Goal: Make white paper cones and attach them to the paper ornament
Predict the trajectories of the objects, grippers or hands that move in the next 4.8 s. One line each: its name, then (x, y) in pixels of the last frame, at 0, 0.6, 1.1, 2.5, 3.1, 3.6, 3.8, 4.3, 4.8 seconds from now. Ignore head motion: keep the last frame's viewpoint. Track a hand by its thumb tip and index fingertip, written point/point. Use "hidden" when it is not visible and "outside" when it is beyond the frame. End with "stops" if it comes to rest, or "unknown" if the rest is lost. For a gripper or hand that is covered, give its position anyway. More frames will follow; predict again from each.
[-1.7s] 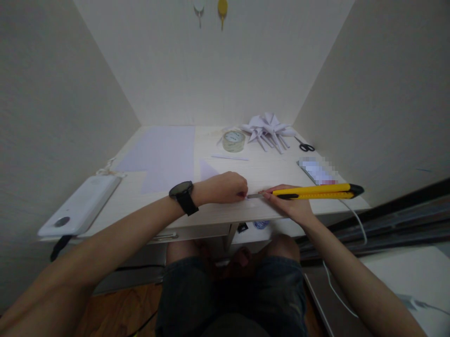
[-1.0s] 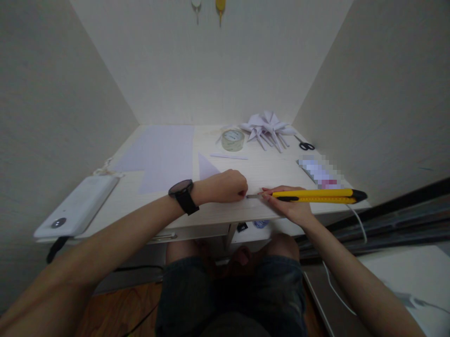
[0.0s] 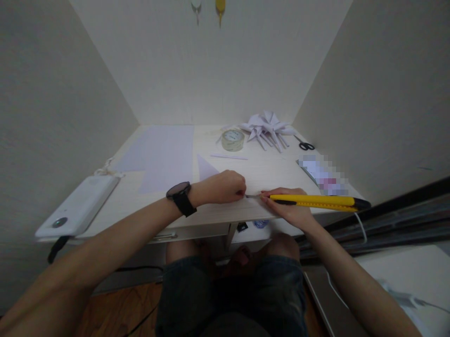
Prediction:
yellow utility knife: (312, 201) (319, 193) (314, 186) (298, 174) (287, 160) (290, 173) (283, 175) (282, 179) (283, 179)
creased white paper square: (210, 171) (215, 174) (225, 189) (231, 178) (236, 170) (230, 163) stops
left hand: (239, 194)/(241, 200) (240, 199)/(243, 196) (223, 208)/(229, 191) (224, 158)/(227, 160) (236, 170)/(235, 157) (225, 163)/(226, 159) stops
right hand: (263, 197)/(262, 198) (274, 189)/(276, 188) (278, 183)/(281, 182) (262, 171)/(265, 168) (255, 156)/(261, 155) (249, 161)/(251, 160) (244, 164)/(244, 163) stops

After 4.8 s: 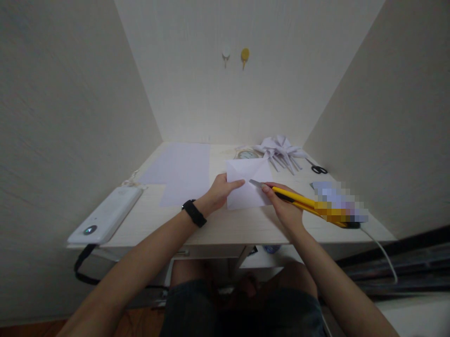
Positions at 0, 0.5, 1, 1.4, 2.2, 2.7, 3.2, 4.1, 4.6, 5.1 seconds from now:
yellow utility knife: (304, 202) (302, 205) (300, 209) (292, 216) (300, 228) (300, 223) (290, 213) (308, 183) (284, 204) (293, 200)
creased white paper square: (249, 183) (249, 184) (248, 184) (248, 184) (248, 187) (250, 186) (247, 183) (239, 177) stops
left hand: (247, 182)/(246, 178) (247, 183)/(246, 179) (247, 183)/(246, 180) (249, 183)/(248, 180) (248, 187)/(247, 185) (246, 183)/(244, 189) (244, 181)/(244, 187) (233, 173)/(233, 171) (229, 171)/(229, 168) (231, 172)/(229, 169)
right hand: (264, 187)/(263, 185) (262, 189)/(261, 189) (261, 190)/(259, 190) (259, 192)/(255, 190) (260, 204)/(253, 202) (263, 189)/(260, 188) (256, 184)/(256, 185) (279, 173)/(288, 177) (281, 195)/(280, 191) (285, 191)/(277, 187)

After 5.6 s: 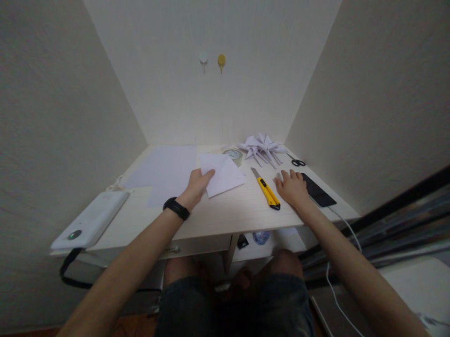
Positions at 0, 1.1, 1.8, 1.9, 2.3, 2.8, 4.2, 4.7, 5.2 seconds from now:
creased white paper square: (221, 175) (222, 173) (226, 180) (225, 183) (222, 189) (224, 188) (224, 190) (232, 184) (229, 185)
left hand: (216, 171)/(215, 169) (218, 175)/(217, 168) (213, 177)/(212, 173) (213, 178)/(213, 175) (164, 178)/(168, 177) (127, 194)/(124, 196) (232, 181)/(231, 178) (235, 188)/(235, 179) (231, 195)/(228, 188)
right hand: (277, 179)/(282, 172) (238, 173)/(241, 167) (234, 178)/(237, 167) (235, 178)/(237, 169) (234, 180)/(236, 179) (241, 175)/(240, 177) (235, 178)/(233, 181) (244, 166)/(246, 171) (240, 168)/(242, 173)

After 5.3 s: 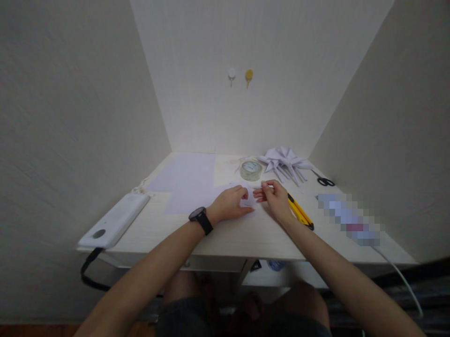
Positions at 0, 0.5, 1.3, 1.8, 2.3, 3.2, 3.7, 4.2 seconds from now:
creased white paper square: (247, 198) (249, 200) (248, 199) (249, 198) (253, 199) (252, 210) (258, 213) (259, 214)
left hand: (252, 209)/(247, 201) (249, 197)/(241, 200) (247, 190)/(247, 196) (248, 187)/(246, 189) (255, 207)/(250, 207) (260, 200)/(260, 197) (260, 224)/(263, 221) (264, 211)/(264, 212)
right hand: (262, 182)/(263, 186) (257, 188)/(257, 190) (258, 187)/(258, 189) (260, 186)/(260, 188) (263, 182)/(265, 186) (279, 210)/(277, 210) (277, 222)/(278, 225) (277, 205)/(279, 208)

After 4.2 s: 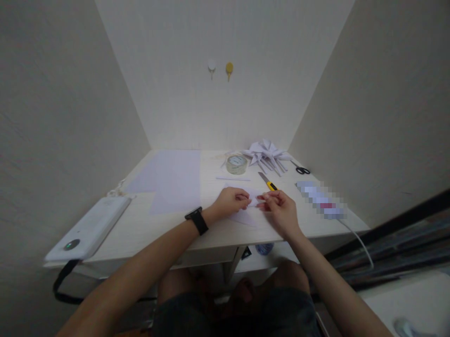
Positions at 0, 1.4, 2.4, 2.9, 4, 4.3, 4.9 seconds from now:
left hand: (251, 202)/(251, 203) (252, 205)/(252, 209) (252, 206)/(255, 207) (254, 208)/(254, 210) (234, 197)/(234, 184) (229, 196)/(235, 189) (232, 193)/(237, 194)
right hand: (263, 195)/(265, 197) (255, 207)/(254, 211) (253, 211)/(253, 202) (254, 211)/(255, 203) (258, 219)/(257, 213) stops

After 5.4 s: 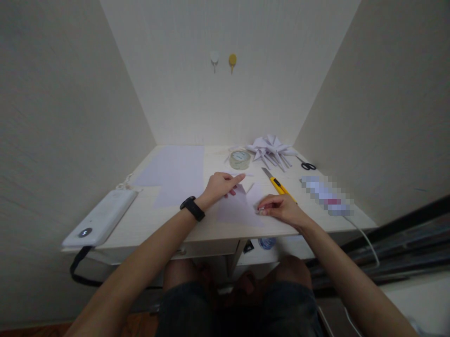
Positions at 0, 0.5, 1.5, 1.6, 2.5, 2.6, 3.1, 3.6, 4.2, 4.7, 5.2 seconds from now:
left hand: (244, 178)/(237, 187) (245, 195)/(245, 176) (248, 197)/(247, 176) (248, 197)/(247, 175) (248, 198)/(248, 177) stops
right hand: (258, 214)/(257, 209) (256, 208)/(255, 201) (250, 205)/(251, 199) (250, 204)/(251, 199) stops

